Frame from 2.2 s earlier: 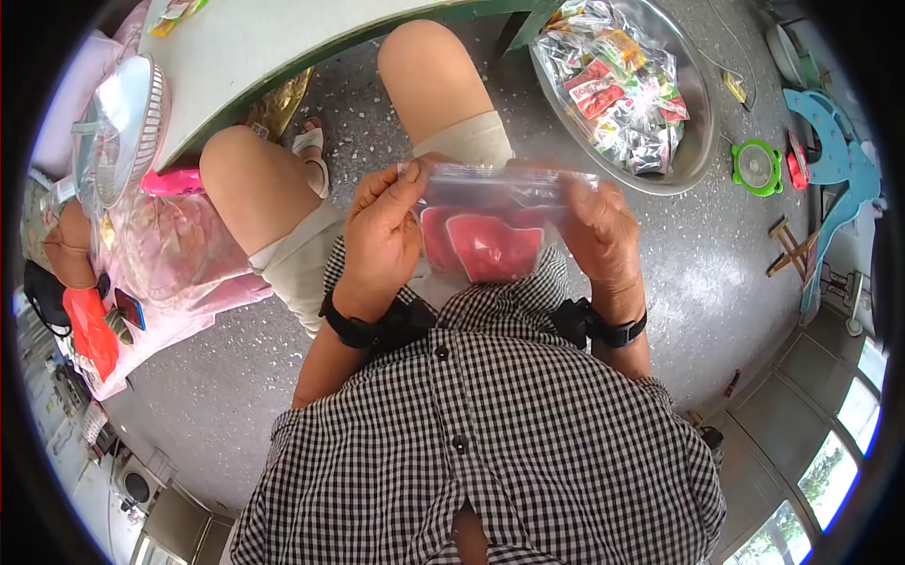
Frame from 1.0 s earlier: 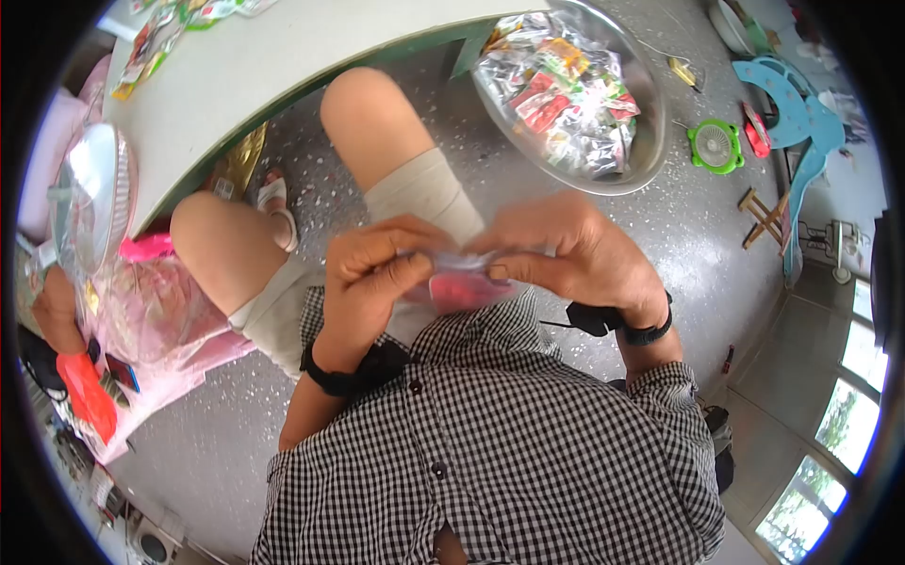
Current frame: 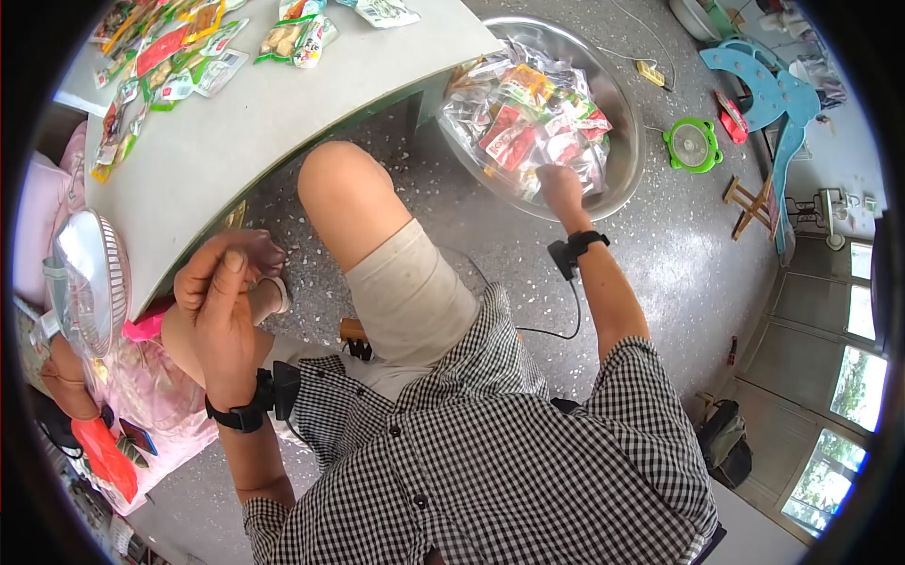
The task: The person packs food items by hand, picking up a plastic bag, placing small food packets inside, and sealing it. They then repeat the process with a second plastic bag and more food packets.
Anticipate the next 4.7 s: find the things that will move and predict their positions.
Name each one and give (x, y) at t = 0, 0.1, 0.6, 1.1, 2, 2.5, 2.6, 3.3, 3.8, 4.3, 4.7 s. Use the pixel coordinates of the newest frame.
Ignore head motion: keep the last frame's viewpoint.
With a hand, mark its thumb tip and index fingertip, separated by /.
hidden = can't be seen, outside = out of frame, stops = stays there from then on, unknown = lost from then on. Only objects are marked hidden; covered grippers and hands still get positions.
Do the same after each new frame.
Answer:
clear plastic zip bag: hidden hidden (96, 269) (96, 269) (87, 200) (133, 190) (134, 195) (139, 175) stops
left hand: (231, 253)/(254, 234) (228, 244)/(250, 228) (172, 193)/(191, 186) (119, 216)/(122, 201) (138, 230)/(150, 231) (147, 184)/(150, 175) (154, 179)/(155, 173) (174, 166)/(168, 156) (172, 170)/(166, 163) stops
right hand: (540, 173)/(540, 174) (528, 181)/(528, 182) (406, 96)/(397, 93) (84, 297)/(74, 284) (96, 181)/(94, 187) (158, 172)/(162, 185) (159, 176)/(167, 186) (170, 141)/(172, 153) (168, 144)/(168, 158) (168, 151)/(169, 159) (164, 151)/(168, 160)

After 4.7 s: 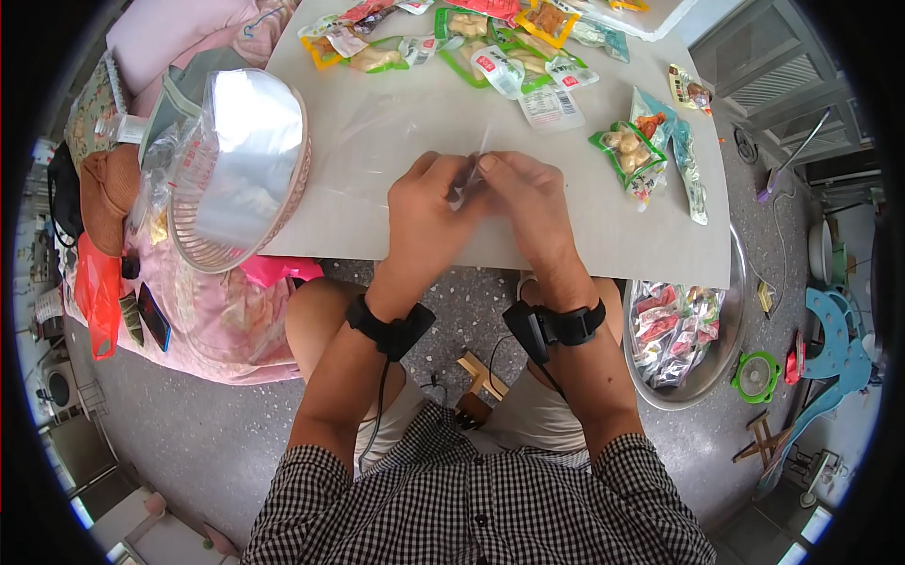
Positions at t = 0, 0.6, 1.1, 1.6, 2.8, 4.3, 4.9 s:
clear plastic zip bag: (413, 141) (401, 147) (406, 148) (404, 148) (436, 137) (446, 145) (410, 135)
left hand: (478, 188)/(471, 171) (464, 185)/(458, 183) (476, 190)/(469, 189) (479, 191)/(470, 191) (453, 193)/(453, 192) (408, 185)/(411, 167) (395, 191)/(389, 197)
right hand: (487, 160)/(472, 165) (482, 162)/(469, 167) (486, 169)/(474, 173) (484, 167)/(474, 173) (506, 174)/(517, 159) (492, 164)/(503, 163) (586, 93)/(588, 62)

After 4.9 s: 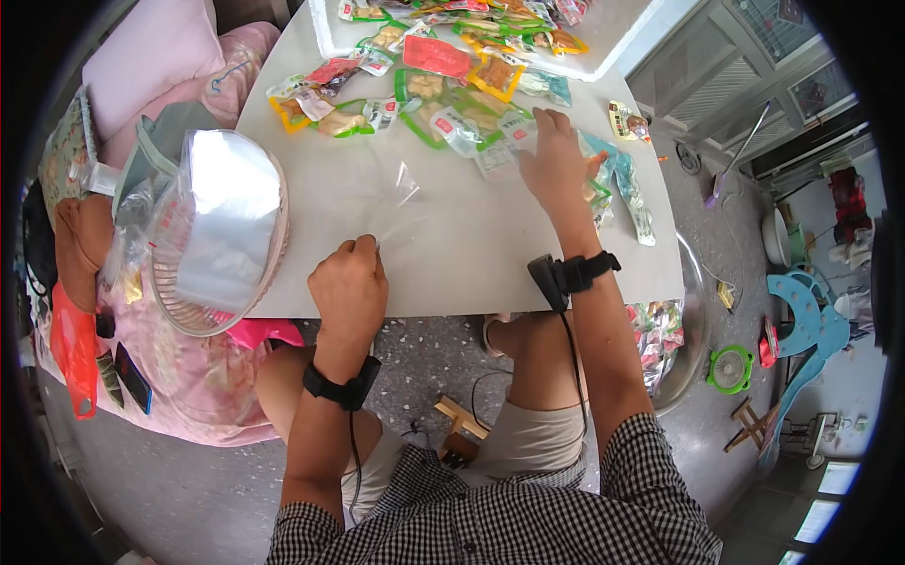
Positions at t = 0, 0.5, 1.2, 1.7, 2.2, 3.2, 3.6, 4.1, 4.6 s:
clear plastic zip bag: (386, 202) (385, 196) (408, 211) (392, 222) (383, 233) (356, 203) stops
green-edged snack packet: (498, 117) (527, 109) (466, 264) (456, 234) (408, 223) (359, 197) stops
green-edged snack packet: (445, 126) (445, 126) (445, 126) (445, 126) (445, 126) (445, 126) (451, 131) (454, 115) (532, 141)
left hand: (372, 252)/(367, 258) (371, 247)/(368, 250) (395, 256)/(394, 236) (402, 272)/(403, 251) (401, 278)/(405, 249) (379, 276)/(381, 252) (380, 274)/(381, 255) (378, 273)/(378, 254) (375, 268)/(371, 265)
right hand: (535, 145)/(536, 116) (556, 132)/(547, 123) (512, 269)/(490, 261) (489, 245)/(472, 230) (446, 257)/(439, 235) (462, 153)/(481, 110) (483, 152)/(491, 119) (473, 136)/(481, 112) (571, 129)/(557, 134)

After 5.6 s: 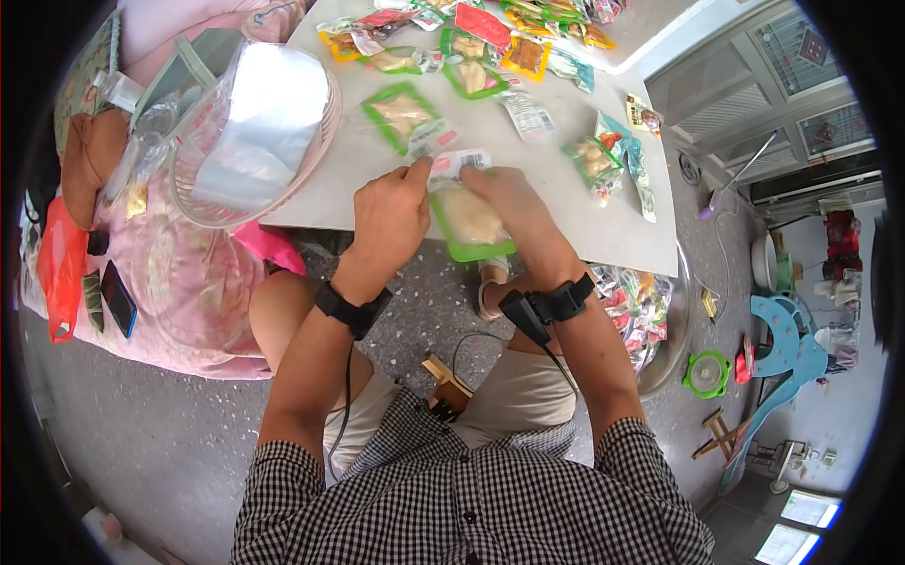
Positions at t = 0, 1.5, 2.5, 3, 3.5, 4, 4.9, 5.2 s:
clear plastic zip bag: (410, 127) (414, 131) (410, 134) (398, 134) stops
green-edged snack packet: (410, 120) (412, 123) (403, 120) (385, 102) (399, 112) (404, 113) (407, 115) (411, 119)
green-edged snack packet: (467, 208) (508, 215) (465, 183) (403, 144) (368, 138) stops
green-edged snack packet: (402, 61) (402, 61) (402, 61) (402, 61) (402, 61) (402, 61) (481, 68) (502, 185)
left hand: (421, 185)/(429, 164) (419, 189)/(420, 176) (412, 197)/(417, 170) (417, 190)/(405, 180) (401, 189)/(400, 170) (401, 201)/(399, 202) (405, 191)/(402, 190) (406, 185)/(399, 189)
right hand: (462, 173)/(463, 193) (571, 207)/(543, 207) (491, 174)/(481, 174) (447, 177)/(443, 179) (427, 166)/(430, 181) (472, 78)/(500, 73) (514, 89)/(506, 79) (541, 185)/(533, 174)

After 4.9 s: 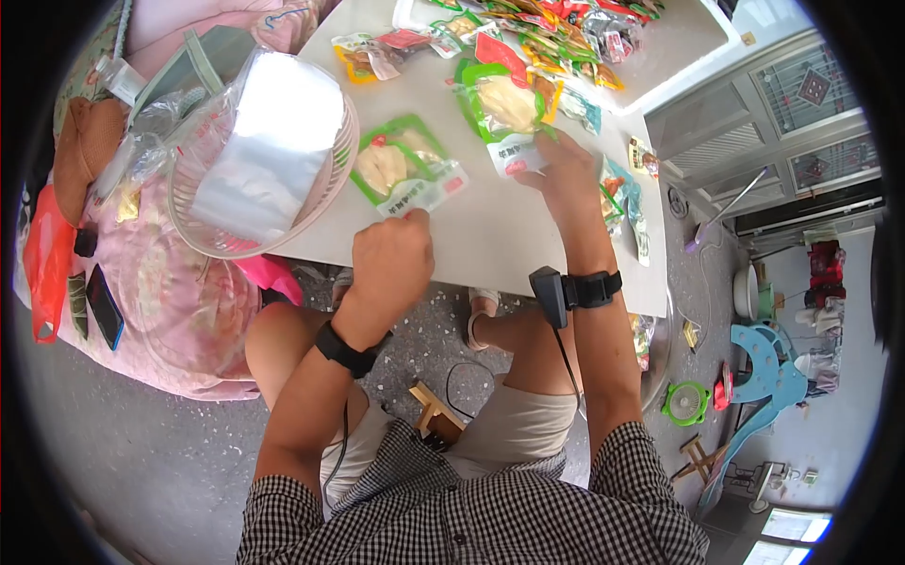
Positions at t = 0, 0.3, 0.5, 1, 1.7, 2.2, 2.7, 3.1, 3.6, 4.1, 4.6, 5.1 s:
clear plastic zip bag: (409, 171) (411, 177) (410, 176) (409, 176) (410, 181) (409, 183) (407, 177) (403, 176) (518, 244) (582, 491) (588, 471) (603, 469)
green-edged snack packet: (506, 113) (518, 237) (516, 221) (490, 244) (478, 239) (426, 176) (418, 165) (417, 164) (517, 229) (584, 502) (591, 483) (605, 481)
left hand: (419, 233)/(416, 232) (421, 228)/(414, 232) (418, 226)/(414, 227) (422, 228)/(416, 229) (420, 239)/(419, 222) (425, 244)/(424, 229) (425, 243)/(429, 218) (418, 238)/(422, 217) (469, 229)/(461, 226) (544, 488)/(541, 477) (567, 458)/(583, 446) (596, 460)/(605, 450)
right hand: (537, 139)/(529, 126) (556, 240)/(548, 228) (552, 256)/(546, 239) (508, 268)/(531, 242) (505, 228)/(506, 235) (464, 215)/(454, 217) (450, 198)/(445, 216) (505, 220)/(517, 186) (574, 236)/(574, 227) (632, 468)/(623, 462) (640, 449)/(632, 447) (643, 451)/(637, 446)

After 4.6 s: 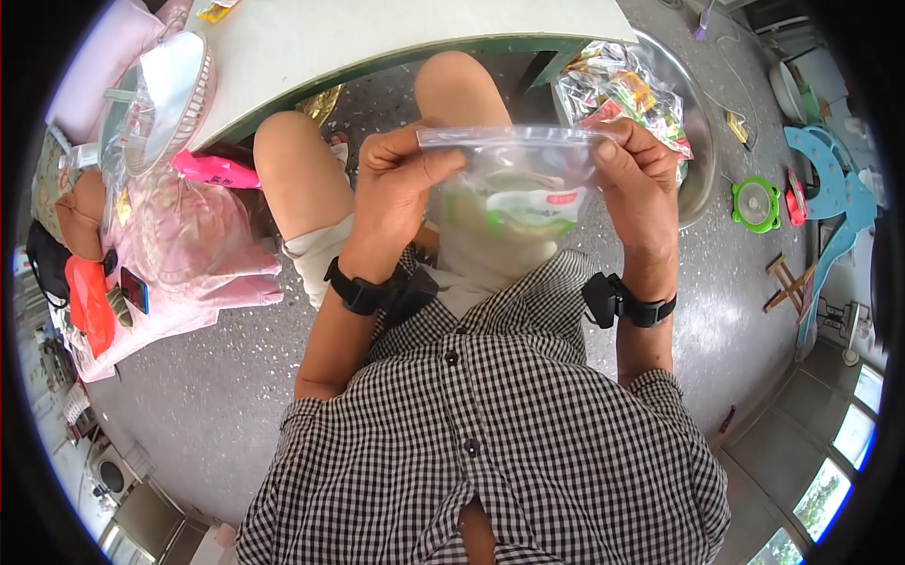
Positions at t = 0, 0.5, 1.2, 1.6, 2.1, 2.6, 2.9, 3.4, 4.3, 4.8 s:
clear plastic zip bag: (512, 186) (531, 174) (545, 173) (551, 175) (555, 183) (558, 184) (555, 181) (554, 182) (593, 200) (639, 172)
green-edged snack packet: (530, 209) (547, 197) (552, 191) (559, 193) (558, 201) (564, 202) (567, 200) (563, 203) (606, 219) (649, 196)
left hand: (455, 167)/(456, 135) (492, 150)/(501, 131) (517, 140)/(522, 131) (531, 146)/(537, 137) (541, 165)/(542, 147) (541, 155)/(546, 150) (504, 142)/(512, 137) (498, 146)/(512, 150) (558, 171)/(547, 166) (589, 127)/(583, 87)
right hand: (601, 139)/(590, 142) (607, 139)/(595, 137) (563, 158)/(561, 145) (572, 152)/(568, 144) (572, 158)/(569, 156) (596, 153)/(584, 157) (612, 144)/(580, 149) (628, 149)/(602, 154) (635, 210)/(638, 200) (688, 169)/(683, 165)

